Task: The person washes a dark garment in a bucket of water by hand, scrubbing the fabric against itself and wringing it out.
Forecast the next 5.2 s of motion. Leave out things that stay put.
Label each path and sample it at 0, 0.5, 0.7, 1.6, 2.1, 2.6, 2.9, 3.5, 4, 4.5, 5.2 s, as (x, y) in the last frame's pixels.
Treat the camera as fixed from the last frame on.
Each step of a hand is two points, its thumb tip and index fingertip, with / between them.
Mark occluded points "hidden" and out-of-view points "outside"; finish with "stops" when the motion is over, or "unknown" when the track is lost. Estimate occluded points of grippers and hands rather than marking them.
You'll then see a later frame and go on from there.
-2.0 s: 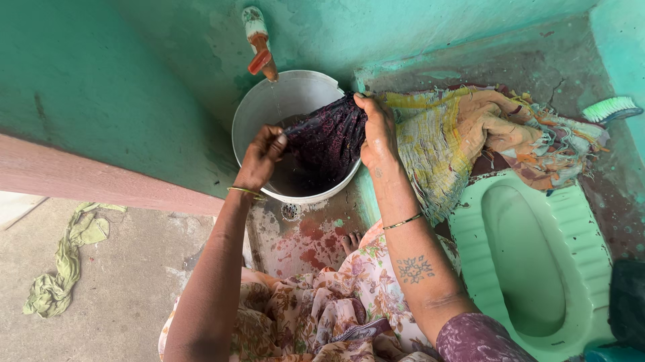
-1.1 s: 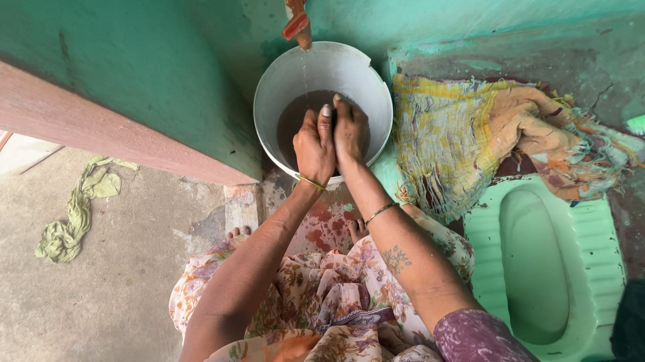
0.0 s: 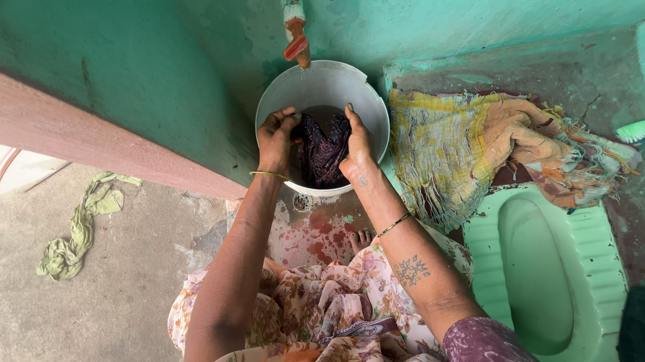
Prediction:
dark purple patterned garment: (322, 151) (315, 159) (317, 157) (324, 149) (305, 148) (325, 152) (327, 152) (309, 151) (295, 132) (305, 134) (333, 155)
left hand: (291, 116)/(293, 110) (296, 115)/(300, 126) (343, 131)/(335, 146) (318, 138)/(311, 129) (280, 108)/(285, 121) (339, 136)/(332, 151) (345, 139)/(333, 151) (283, 98)/(276, 121) (256, 94)/(248, 110) (242, 100)/(240, 109) (320, 138)/(298, 99)
right hand: (350, 106)/(339, 109) (319, 128)/(314, 127) (349, 120)/(343, 135) (333, 110)/(330, 109) (320, 108)/(316, 118) (348, 103)/(343, 124) (339, 112)/(338, 129) (302, 127)/(305, 112) (331, 116)/(336, 110) (354, 100)/(356, 94) (364, 89)/(363, 93)

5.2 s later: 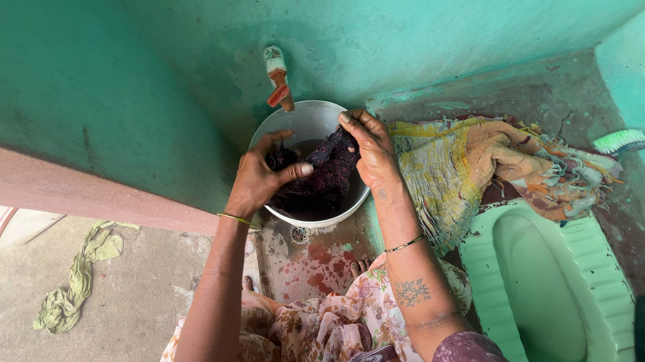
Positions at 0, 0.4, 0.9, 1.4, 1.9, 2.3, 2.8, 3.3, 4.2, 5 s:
dark purple patterned garment: (321, 181) (302, 178) (331, 160) (293, 175) (294, 164) (289, 185) (318, 206) (300, 189) (301, 185) (313, 176)
left hand: (306, 166)/(284, 131) (289, 145)/(283, 151) (341, 172)/(335, 170) (253, 128)/(277, 142) (223, 127)/(255, 141) (241, 133)/(260, 157) (310, 149)/(308, 159) (243, 126)/(259, 144) (235, 123)/(252, 142) (268, 130)/(290, 152)
right hand: (344, 118)/(345, 122) (313, 128)/(312, 150) (337, 119)/(339, 138) (296, 146)/(298, 135) (318, 133)/(321, 138) (283, 147)/(288, 165) (321, 139)/(310, 145) (286, 171)/(284, 156) (291, 170)/(284, 156) (310, 139)/(310, 143)

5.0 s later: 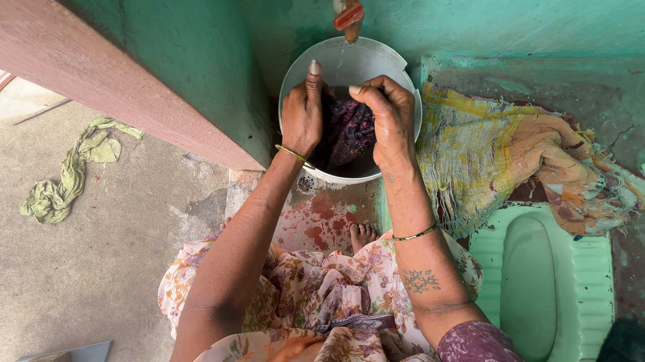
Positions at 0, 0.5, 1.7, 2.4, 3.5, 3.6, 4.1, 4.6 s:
dark purple patterned garment: (348, 134) (329, 151) (332, 126) (323, 120) (321, 123) (328, 121) (333, 119) (316, 120)
left hand: (312, 67)/(326, 100) (313, 70)/(320, 107) (298, 42)/(309, 67) (304, 45)/(299, 63) (287, 54)/(291, 77) (281, 49)/(290, 72) (302, 76)/(315, 60) (272, 58)/(296, 63)
right hand: (359, 90)/(357, 95) (334, 94)/(327, 107) (347, 87)/(348, 100) (331, 92)/(343, 89) (345, 80)/(338, 101) (367, 76)/(358, 91) (367, 77)/(370, 84) (340, 86)/(348, 91)

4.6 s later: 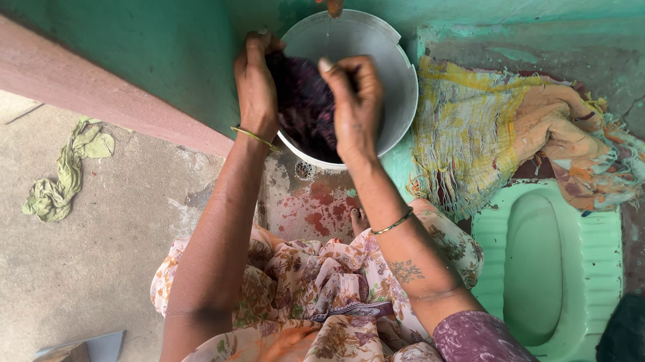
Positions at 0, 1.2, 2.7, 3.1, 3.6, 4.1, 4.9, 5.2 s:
dark purple patterned garment: (305, 104) (342, 93) hidden (315, 121) (365, 85) (313, 96) (329, 144) (346, 102)
left hand: (256, 39)/(282, 43) (369, 76)/(352, 69) (356, 79)/(349, 99) (289, 43)/(293, 73) (381, 87)/(356, 77) (283, 40)/(283, 44) (325, 71)/(321, 81) (361, 79)/(352, 86)
right hand: (327, 66)/(338, 71) (373, 53)/(356, 71) (369, 53)/(363, 83) (322, 74)/(312, 93) (407, 42)/(389, 59) (313, 79)/(327, 64) (339, 63)/(333, 95) (373, 56)/(369, 89)

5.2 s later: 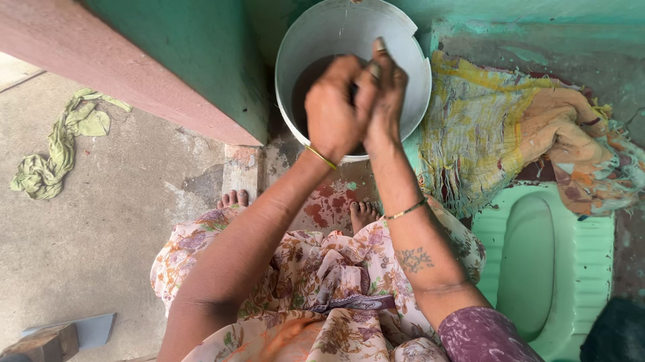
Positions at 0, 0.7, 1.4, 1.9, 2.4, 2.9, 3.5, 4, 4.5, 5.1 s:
dark purple patterned garment: (354, 93) (369, 87) (310, 64) (337, 91) (350, 135) (320, 93) (312, 81) (388, 85) (317, 97) (318, 79)
left hand: (372, 69)/(361, 76) (391, 73)/(375, 60) (279, 8)/(283, 16) (335, 46)/(328, 58) (360, 66)/(350, 74) (294, 21)/(303, 28) (265, 13)/(275, 23) (397, 100)/(381, 108) (288, 28)/(292, 58) (217, 14)/(271, 39)
right hand: (384, 46)/(377, 80) (410, 32)/(389, 62) (336, 53)/(340, 52) (350, 49)/(341, 85) (379, 44)/(366, 70) (325, 70)/(327, 69) (339, 50)/(337, 64) (402, 40)/(396, 72) (339, 49)/(335, 82) (353, 44)/(344, 50)

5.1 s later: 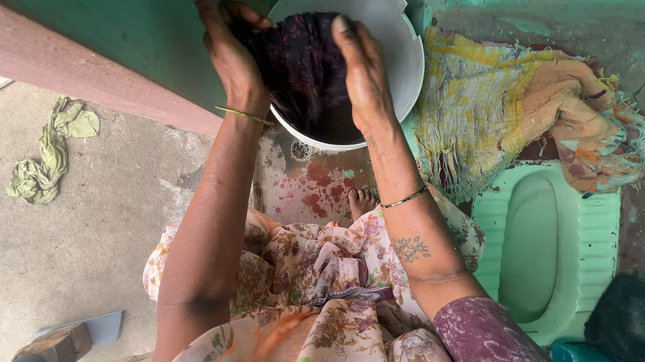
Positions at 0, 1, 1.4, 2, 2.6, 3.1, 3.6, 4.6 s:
dark purple patterned garment: (302, 65) (277, 97) (302, 82) (304, 79) (343, 61) (300, 96) (333, 62) (327, 103)
left hand: (190, 1)/(251, 26) (234, 9)/(239, 34) (242, 3)/(267, 27) (216, 3)/(235, 35) (320, 31)/(321, 54) (240, 4)/(254, 38) (275, 12)/(289, 16) (297, 57)/(292, 46)
right hand: (334, 26)/(327, 33) (289, 65)/(283, 91) (288, 63)/(301, 36) (288, 59)/(291, 70) (337, 49)/(329, 58) (289, 60)/(286, 72) (384, 16)/(392, 16) (312, 89)/(322, 62)

